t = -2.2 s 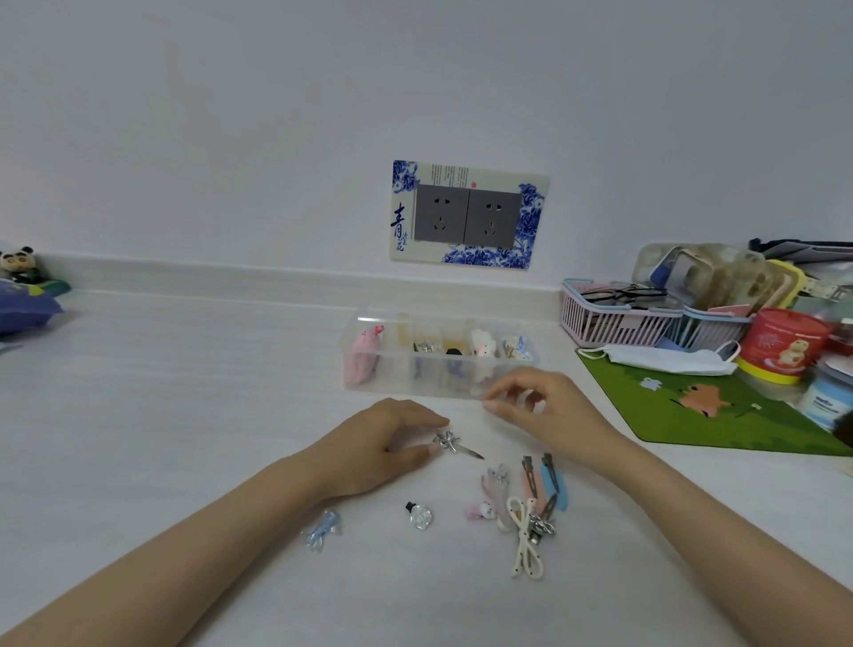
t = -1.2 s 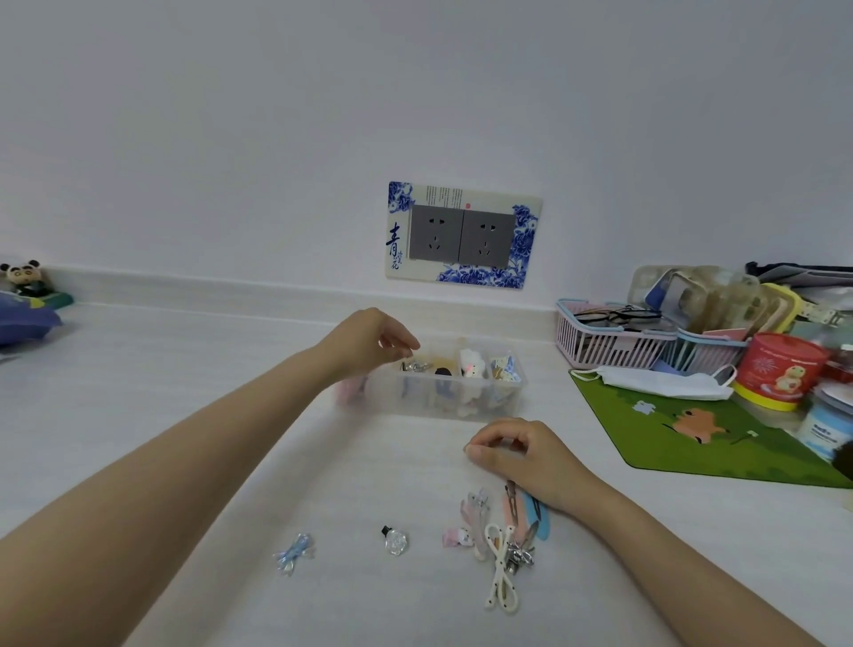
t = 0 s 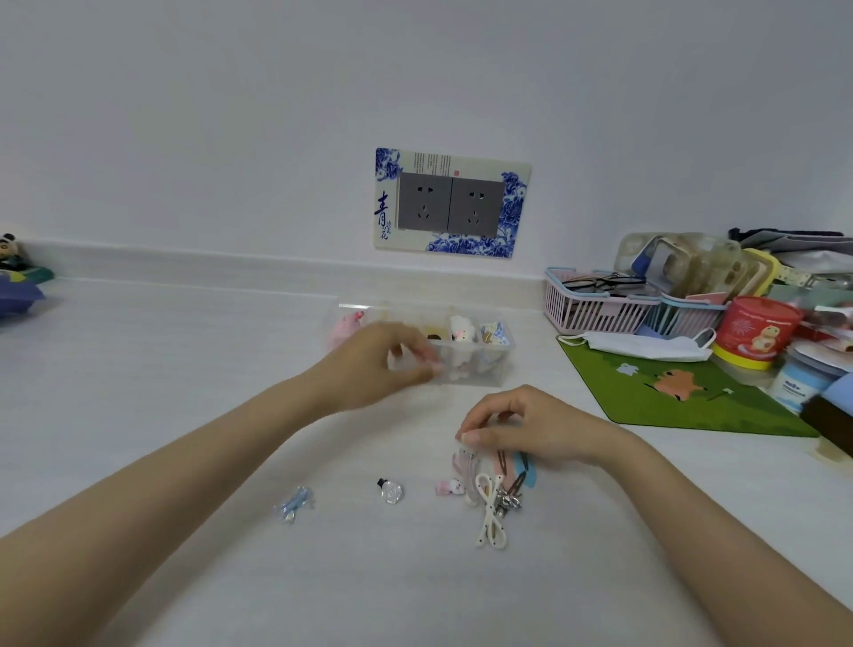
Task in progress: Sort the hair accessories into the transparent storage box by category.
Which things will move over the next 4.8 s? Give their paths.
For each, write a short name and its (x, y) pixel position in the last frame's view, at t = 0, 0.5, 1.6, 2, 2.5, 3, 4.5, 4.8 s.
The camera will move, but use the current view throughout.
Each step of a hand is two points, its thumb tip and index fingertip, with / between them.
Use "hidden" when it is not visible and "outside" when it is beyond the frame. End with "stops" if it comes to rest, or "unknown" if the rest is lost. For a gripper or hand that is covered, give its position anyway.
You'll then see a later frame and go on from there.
round clear hair clip with black tip: (389, 491) (389, 491) (375, 395) (443, 328) hidden hidden hidden hidden
small blue bow hair clip: (296, 503) (296, 503) (296, 503) (351, 446) (369, 429) (430, 312) hidden hidden
translucent pink bow hair clip: (467, 468) (459, 468) (424, 446) (424, 446) (427, 444) (431, 437) (376, 310) hidden
white bow hair clip: (490, 511) (490, 514) (447, 482) stops
left hand: (440, 369)/(437, 363) (380, 526)/(410, 458) (375, 391)/(367, 373) (358, 461)/(358, 438) (375, 435)/(366, 431) (429, 313)/(426, 314) (344, 361)/(333, 319) (343, 357)/(339, 313)
right hand: (460, 437)/(457, 435) (462, 497)/(440, 437) (373, 400)/(372, 384) (443, 319)/(443, 311) (434, 428)/(431, 418) (434, 417)/(439, 420) (369, 289)/(381, 289) (370, 312)/(374, 318)

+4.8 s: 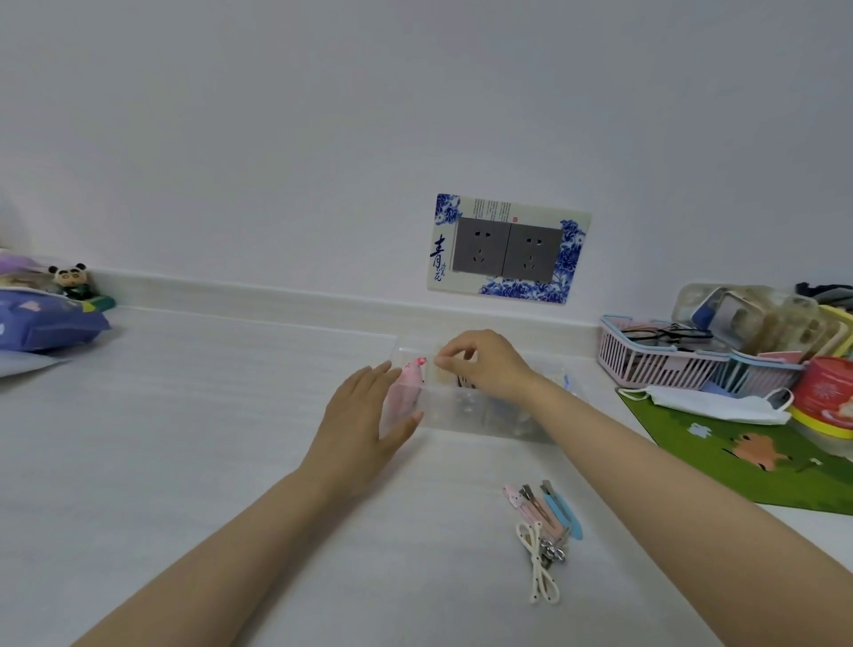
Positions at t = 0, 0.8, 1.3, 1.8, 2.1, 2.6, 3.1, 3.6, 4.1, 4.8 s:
small pink cartoon hair clip: (513, 498) (505, 501) (443, 400) (441, 367) hidden hidden hidden hidden hidden hidden
white bow hair clip: (538, 563) (538, 563) (538, 563) (538, 563) (538, 563) (538, 569) (477, 399) (441, 364) hidden hidden
long peach hair clip: (540, 510) (540, 510) (540, 510) (540, 510) (540, 510) (540, 510) (540, 510) (540, 510) (540, 510) (517, 497)
left hand: (422, 413)/(409, 362) (508, 501)/(503, 488) (448, 403)/(432, 409) (462, 421)/(454, 390) (511, 496)/(513, 462) (543, 530)/(537, 519) (458, 404)/(456, 388) (418, 409)/(404, 366) (501, 465)/(511, 428) (495, 486)/(485, 481)
right hand: (434, 360)/(436, 365) (535, 437)/(528, 438) (469, 374)/(463, 368) (438, 353)/(442, 349) (474, 354)/(467, 355) (549, 431)/(542, 429) (491, 398)/(486, 395) (440, 344)/(443, 342) (518, 409)/(511, 411) (540, 458)/(533, 460)

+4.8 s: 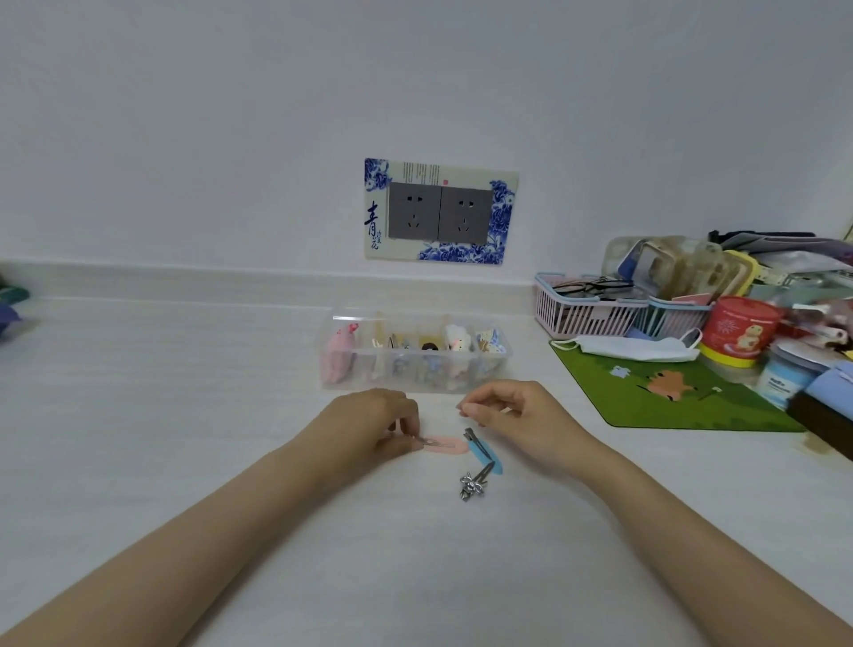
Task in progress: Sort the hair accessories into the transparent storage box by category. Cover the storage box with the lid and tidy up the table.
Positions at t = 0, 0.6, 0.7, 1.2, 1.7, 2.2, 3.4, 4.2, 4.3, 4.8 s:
long peach hair clip: (444, 444) (385, 314) (378, 312) hidden hidden hidden hidden hidden hidden hidden
long blue hair clip: (484, 452) (484, 452) (484, 452) (484, 452) (484, 452) (484, 452) (382, 419) (364, 337) (360, 335) (365, 368)
silver bow hair clip: (475, 484) (475, 484) (475, 484) (475, 484) (475, 484) (494, 434) hidden hidden hidden hidden
left hand: (423, 436)/(414, 433) (360, 365)/(349, 328) (356, 366)/(347, 330) (373, 373)/(371, 348) (460, 446)/(468, 431) (458, 450)/(485, 422) (372, 422)/(384, 396) (355, 339)/(351, 350) (355, 332)/(348, 343) (348, 298)/(316, 311)
right hand: (464, 407)/(457, 410) (389, 289)/(387, 288) (382, 285)/(384, 283) (412, 338)/(408, 334) (471, 472)/(467, 453) (486, 450)/(499, 440) (396, 312)/(389, 313) (465, 373)/(448, 369) (465, 375)/(449, 370) (482, 326)/(500, 307)

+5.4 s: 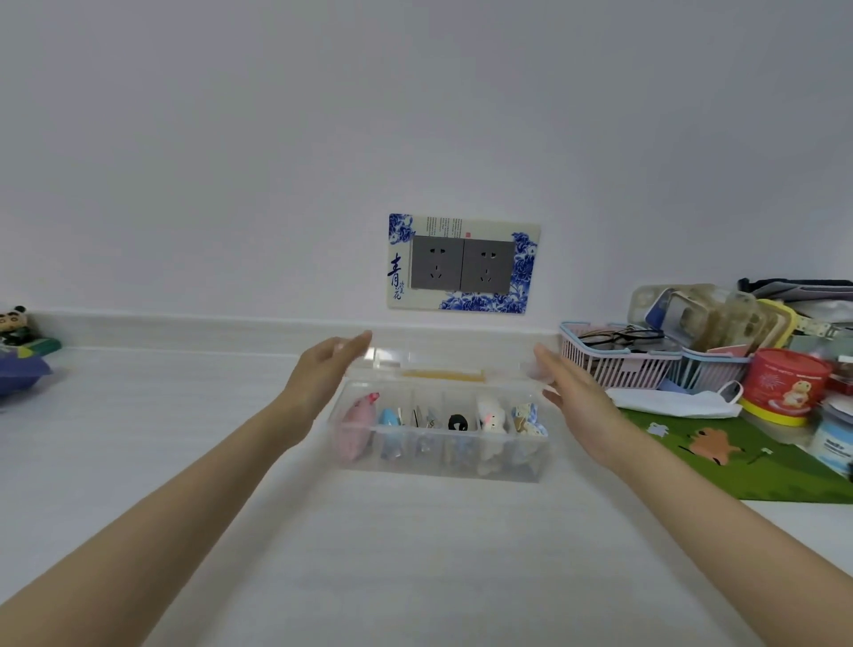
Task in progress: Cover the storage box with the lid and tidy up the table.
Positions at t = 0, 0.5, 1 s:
left hand: (371, 332)/(371, 354) (375, 395)/(374, 376) (442, 470)/(416, 384)
right hand: (531, 348)/(518, 365) (523, 410)/(518, 391) (500, 471)/(498, 398)

